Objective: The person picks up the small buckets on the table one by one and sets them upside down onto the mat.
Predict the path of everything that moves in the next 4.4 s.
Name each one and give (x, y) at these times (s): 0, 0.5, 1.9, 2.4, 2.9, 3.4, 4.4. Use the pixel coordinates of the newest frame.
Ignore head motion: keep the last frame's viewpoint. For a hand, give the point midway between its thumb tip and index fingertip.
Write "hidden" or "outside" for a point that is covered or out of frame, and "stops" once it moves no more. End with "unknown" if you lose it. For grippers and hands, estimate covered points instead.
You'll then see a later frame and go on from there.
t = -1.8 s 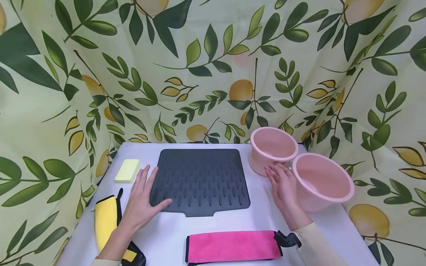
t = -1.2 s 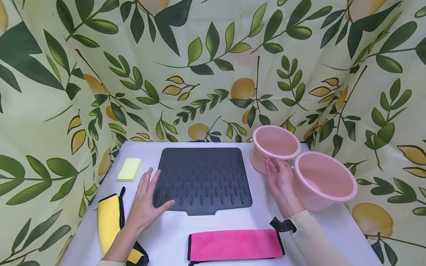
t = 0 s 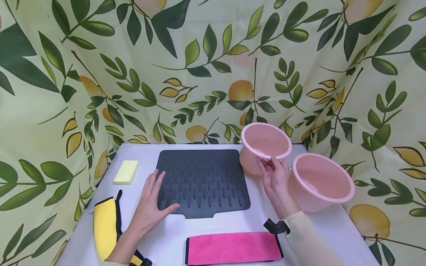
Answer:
small pink plastic bucket: (264, 149) (257, 149) (234, 153) (230, 153) (216, 158) (211, 158) (201, 154)
left hand: (172, 189) (178, 179) (192, 167) (198, 164) (197, 163) (191, 162) (181, 156)
right hand: (277, 155) (272, 156) (257, 160) (255, 160) (247, 165) (244, 165) (235, 171)

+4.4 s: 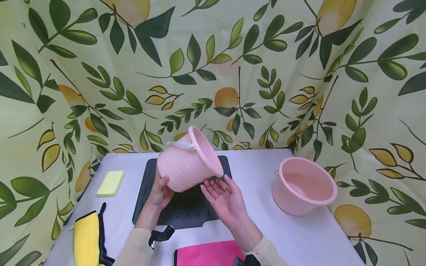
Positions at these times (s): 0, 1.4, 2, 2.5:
small pink plastic bucket: (188, 161) (147, 165) (131, 168) (121, 171)
left hand: (168, 163) (125, 164) (107, 165) (97, 167)
right hand: (222, 176) (260, 187) (279, 195) (291, 201)

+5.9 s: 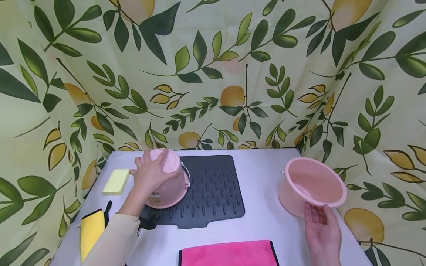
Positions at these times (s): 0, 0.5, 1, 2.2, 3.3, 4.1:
small pink plastic bucket: (311, 187) (311, 187) (311, 187) (298, 182) (270, 174) (256, 175)
left hand: (173, 160) (174, 160) (173, 159) (191, 158) (206, 182) (212, 184)

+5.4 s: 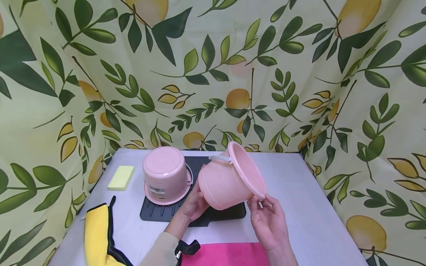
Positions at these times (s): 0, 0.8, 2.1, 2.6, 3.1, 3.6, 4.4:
small pink plastic bucket: (230, 179) (228, 171) (223, 156) (221, 155) (220, 157) (220, 160) (218, 170)
left hand: (206, 178) (205, 168) (202, 145) (204, 141) (208, 144) (211, 147) (223, 159)
right hand: (266, 194) (264, 186) (273, 190) (278, 191) stops

